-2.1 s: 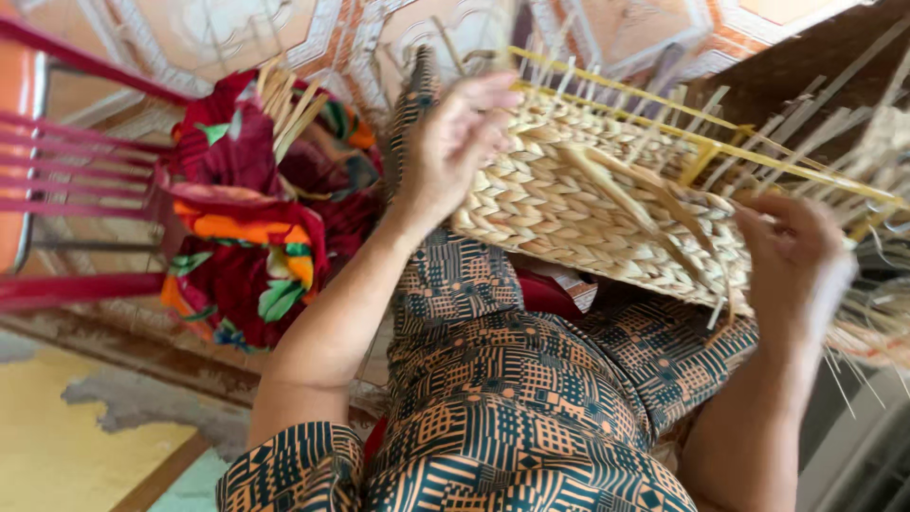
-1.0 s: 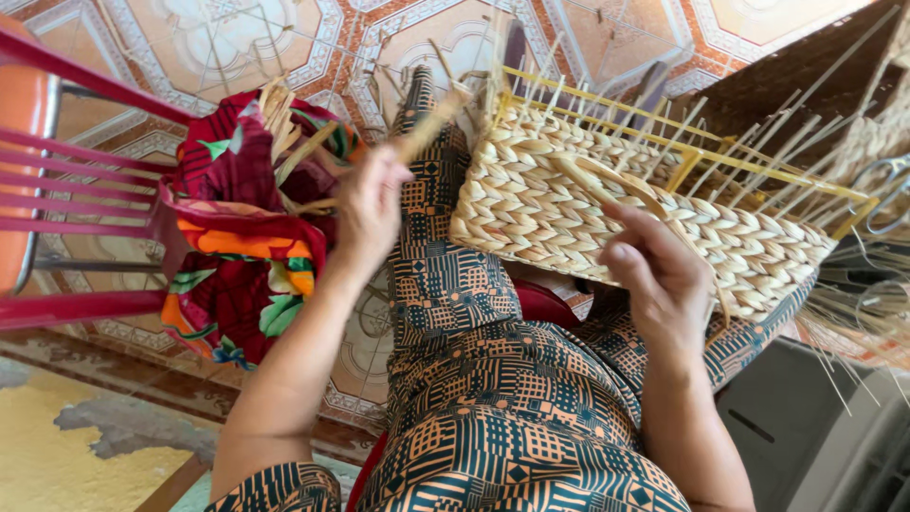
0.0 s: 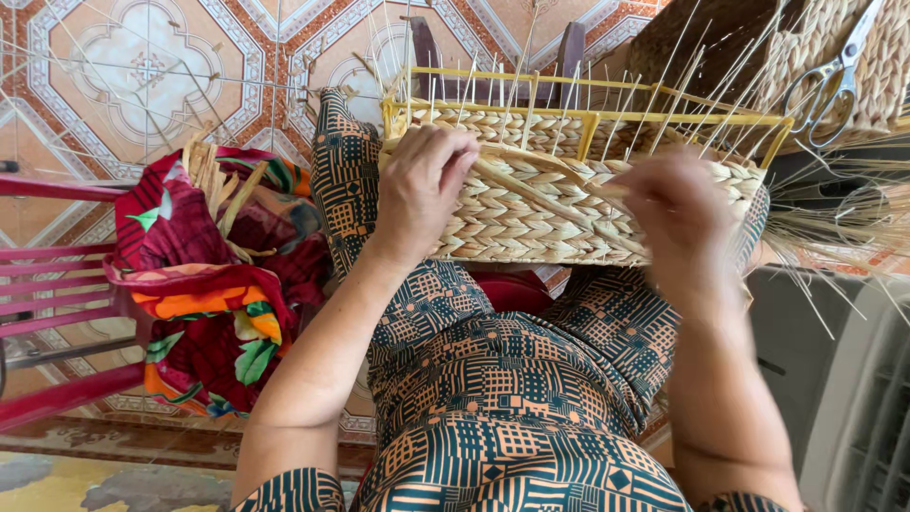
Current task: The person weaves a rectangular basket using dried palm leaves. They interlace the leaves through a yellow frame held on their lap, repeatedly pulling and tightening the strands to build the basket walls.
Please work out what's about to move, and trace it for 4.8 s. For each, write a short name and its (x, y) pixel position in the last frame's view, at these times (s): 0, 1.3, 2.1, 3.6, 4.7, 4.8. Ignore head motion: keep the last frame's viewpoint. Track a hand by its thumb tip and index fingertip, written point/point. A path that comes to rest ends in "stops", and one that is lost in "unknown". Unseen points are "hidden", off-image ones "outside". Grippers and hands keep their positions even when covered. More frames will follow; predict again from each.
woven basket with yellow frame: (572, 182) (574, 167) (577, 163) (581, 160) (569, 155) (570, 149)
dried palm leaf strand: (626, 189) (680, 195) (580, 173) (678, 61) hidden hidden
left hand: (477, 152)/(469, 148) (487, 127)/(477, 128) (489, 111)/(492, 119) (501, 123)/(510, 114) (484, 71)/(495, 66) (479, 83)/(484, 74)
right hand: (638, 207)/(633, 197) (522, 142)/(527, 132) (575, 152)/(597, 153) (570, 104)/(555, 104) (673, 170)/(692, 151) (643, 169)/(694, 121)

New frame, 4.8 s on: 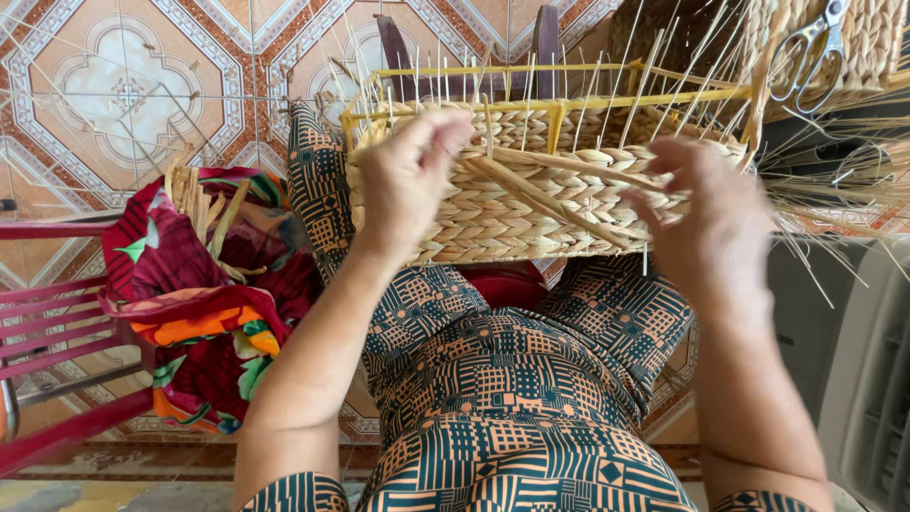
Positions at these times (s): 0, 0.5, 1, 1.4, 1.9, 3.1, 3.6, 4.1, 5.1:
left hand: (463, 127)/(466, 116) (513, 142)/(500, 139) (502, 141)/(504, 139) (520, 144)/(534, 139) (521, 134)/(517, 125) (536, 139)/(529, 138) (526, 145)/(527, 136) (538, 137)/(528, 134) (337, 169)/(323, 144)
right hand: (612, 189)/(652, 146) (580, 155)/(580, 141) (538, 142)/(536, 147) (555, 162)/(570, 147) (551, 212)/(564, 191) (574, 127)/(576, 108) (552, 129)/(551, 124) (607, 150)/(607, 131) (848, 197)/(837, 180)

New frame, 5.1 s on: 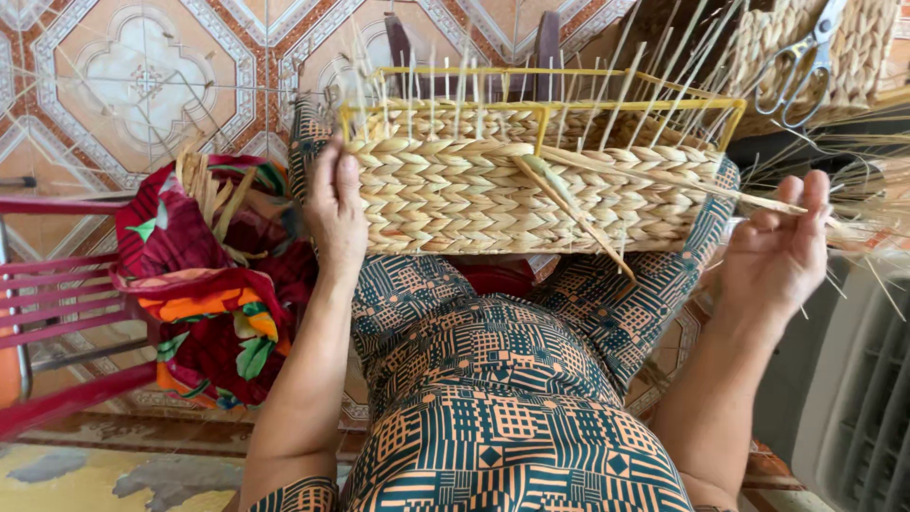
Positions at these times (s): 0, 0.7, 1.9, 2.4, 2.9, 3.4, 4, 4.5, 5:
woven basket with yellow frame: (533, 174) (531, 157) (519, 146) (518, 140) (514, 136) (514, 133) stops
left hand: (349, 156)/(338, 132) (529, 148)/(560, 117) (564, 120)/(576, 111) (567, 102)/(566, 104) (562, 92)/(557, 94) (558, 87)/(560, 89) (573, 106)/(586, 105) (579, 84)/(581, 48) (588, 96)/(595, 95)
right hand: (817, 201)/(808, 184) (601, 139)/(599, 123) (589, 140)/(611, 121) (601, 165)/(612, 159) (589, 161)/(599, 152) (594, 78)/(589, 76) (669, 126)/(679, 116) (551, 185)/(600, 111) (604, 121)/(605, 113)

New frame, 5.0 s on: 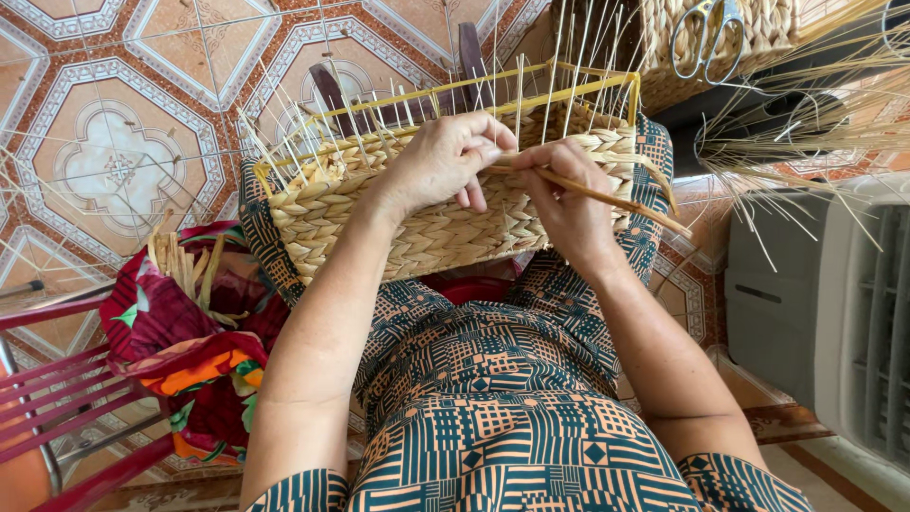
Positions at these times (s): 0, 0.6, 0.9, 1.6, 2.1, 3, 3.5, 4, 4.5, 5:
woven basket with yellow frame: (449, 185) (448, 179) (448, 179) (466, 173) (469, 154) (439, 143) (427, 153) (441, 152) (437, 134) (435, 133)
dried palm leaf strand: hidden hidden hidden hidden (169, 252) (280, 254) (579, 217) (663, 168) (765, 109) (776, 99)
left hand: (499, 150)/(507, 147) (498, 143)/(499, 141) (516, 138)/(520, 146) (189, 191)/(188, 173) (170, 256)/(162, 242) (351, 178)/(351, 171) (545, 224)/(548, 199) (529, 109)/(523, 97) (514, 114)/(508, 104) (522, 94)/(513, 84)
right hand: (517, 169)/(516, 162) (529, 132)/(529, 130) (531, 152)/(540, 129) (661, 126)/(658, 122) (639, 122)/(651, 121) (578, 166)/(563, 140) (804, 138)/(773, 127) unknown

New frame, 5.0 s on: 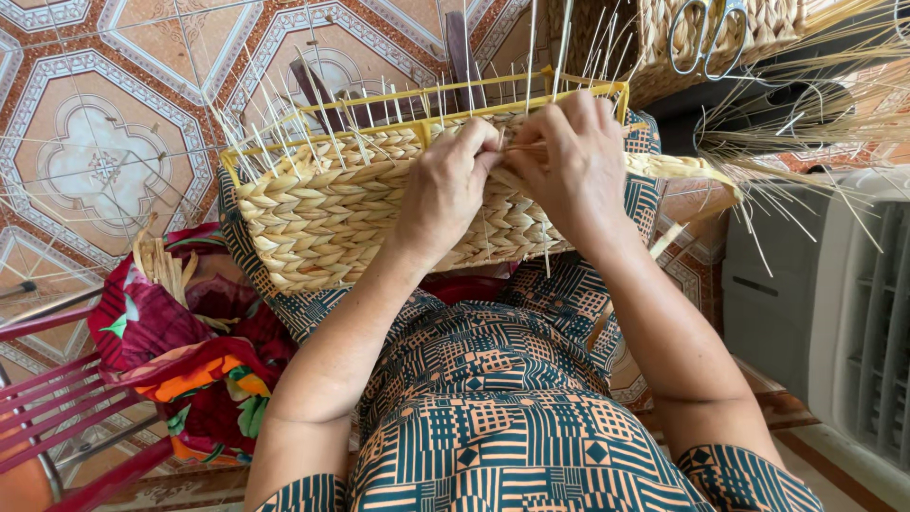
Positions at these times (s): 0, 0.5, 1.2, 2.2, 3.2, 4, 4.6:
woven basket with yellow frame: (429, 188) (428, 189) (416, 181) (413, 183) (414, 177) stops
dried palm leaf strand: (700, 169) (609, 166) (584, 202) (582, 157) (664, 72) (600, 50) (607, 133)
left hand: (502, 153)/(493, 147) (513, 144)/(515, 148) (506, 136)/(508, 138) (533, 153)/(534, 147) (530, 125)/(531, 130) (519, 118)/(519, 113) (543, 130)/(557, 118)
right hand: (511, 153)/(531, 138) (600, 138)/(606, 132) (578, 120)/(567, 125) (592, 157)/(604, 150) (658, 86)/(677, 17) (528, 148)/(533, 136) (622, 147)/(651, 133)

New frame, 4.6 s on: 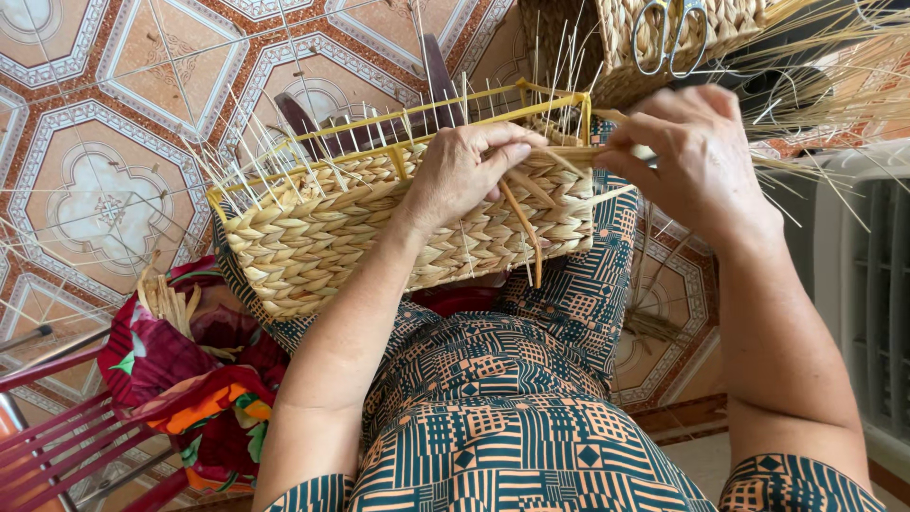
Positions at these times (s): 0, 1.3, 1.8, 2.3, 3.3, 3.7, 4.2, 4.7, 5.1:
dried palm leaf strand: (583, 152) (607, 164) (606, 61) (607, 50) (605, 149) (603, 93) (604, 135) (614, 124) (598, 134)
left hand: (523, 154)/(536, 141) (541, 148)/(535, 152) (529, 142)/(524, 134) (537, 132)/(536, 129) (566, 147)/(563, 134) (541, 124)/(543, 120) (560, 128)/(570, 124) (538, 107)/(541, 95) (589, 138)/(583, 122)
right hand: (597, 164)/(624, 149) (616, 137)/(596, 127) (559, 143)/(568, 135) (556, 156)/(559, 144) (616, 147)/(618, 142) (588, 114)/(580, 95) (613, 149)/(621, 111) (625, 156)/(659, 119) (610, 135)/(614, 131)

